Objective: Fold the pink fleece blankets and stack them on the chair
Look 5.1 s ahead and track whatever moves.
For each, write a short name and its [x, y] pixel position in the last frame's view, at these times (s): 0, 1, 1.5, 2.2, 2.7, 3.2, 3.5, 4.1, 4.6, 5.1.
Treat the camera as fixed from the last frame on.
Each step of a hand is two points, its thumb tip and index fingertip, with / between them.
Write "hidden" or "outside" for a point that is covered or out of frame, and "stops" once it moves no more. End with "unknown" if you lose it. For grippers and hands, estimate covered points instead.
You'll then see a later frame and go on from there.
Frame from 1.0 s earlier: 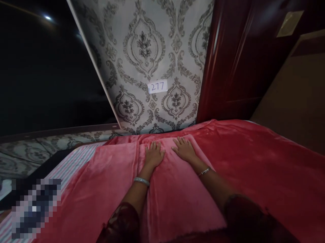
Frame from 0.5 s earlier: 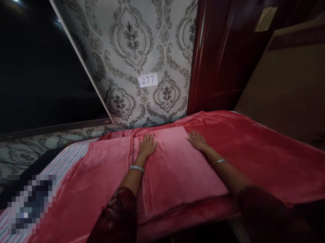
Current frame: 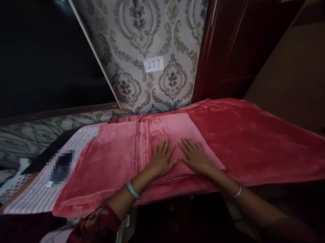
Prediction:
pink fleece blanket: [145, 154] [145, 154] [146, 154] [146, 156] [146, 158] [145, 157] [139, 159] [143, 156] [144, 156] [148, 155]
left hand: [177, 159]/[174, 144] [141, 186]/[133, 169] [135, 182]/[138, 176] [124, 198]/[122, 183] [134, 190]/[135, 178] [129, 187]/[134, 178] [120, 185]/[126, 178] [118, 188]/[122, 180] [119, 188]/[124, 177] [129, 188]/[134, 178]
right hand: [180, 154]/[179, 142] [209, 161]/[206, 151] [209, 161]/[207, 151] [210, 162]/[208, 151] [210, 163]/[208, 151] [204, 151]/[201, 143] [155, 135]/[152, 133] [138, 125]/[136, 125] [136, 121]/[133, 120] [141, 123]/[138, 123]

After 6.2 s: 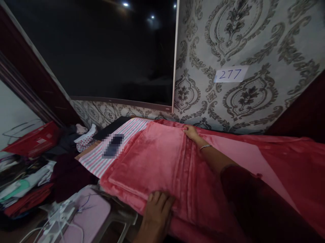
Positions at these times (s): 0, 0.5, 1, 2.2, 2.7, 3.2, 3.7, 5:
left hand: [168, 205]/[175, 198] [174, 213]/[178, 201] [140, 181]/[136, 165] [137, 167]/[136, 156] [164, 155]/[163, 144] stops
right hand: [184, 129]/[181, 127] [173, 148]/[173, 140] [160, 198]/[154, 179] [175, 172]/[174, 156] [178, 185]/[172, 168] [179, 187]/[172, 170] [193, 164]/[192, 149] [189, 191]/[191, 170]

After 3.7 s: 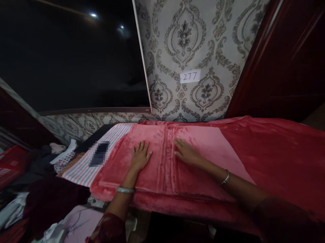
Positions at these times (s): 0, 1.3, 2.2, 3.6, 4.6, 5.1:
left hand: [149, 152]/[147, 143] [150, 151]/[148, 143] [184, 140]/[182, 133] [174, 126]/[173, 127] [187, 133]/[183, 127] [187, 131]/[182, 126]
right hand: [173, 153]/[172, 142] [173, 175]/[173, 159] [182, 186]/[175, 168] [201, 132]/[203, 128] stops

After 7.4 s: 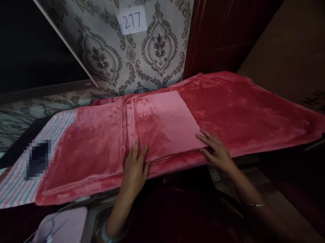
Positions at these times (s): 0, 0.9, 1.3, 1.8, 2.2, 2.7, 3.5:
left hand: [147, 162]/[147, 147] [140, 150]/[141, 150] [139, 148]/[140, 149] [142, 159]/[145, 160] [142, 161]/[146, 161] [138, 145]/[140, 138] [155, 136]/[146, 124]
right hand: [200, 148]/[195, 134] [178, 152]/[175, 137] [179, 150]/[174, 135] [206, 145]/[199, 132] [208, 145]/[199, 132] [207, 131]/[203, 118] [170, 122]/[171, 111]

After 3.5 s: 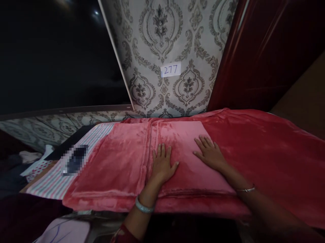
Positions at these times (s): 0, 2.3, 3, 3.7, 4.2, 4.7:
pink fleece blanket: [151, 158] [148, 165] [145, 169] [190, 155] [190, 155] [195, 154]
left hand: [177, 162]/[169, 147] [93, 175]/[89, 171] [123, 178]/[127, 170] [175, 160]/[176, 154] [163, 151]/[156, 146] [163, 166]/[161, 162]
right hand: [194, 150]/[195, 139] [129, 146]/[130, 138] unknown

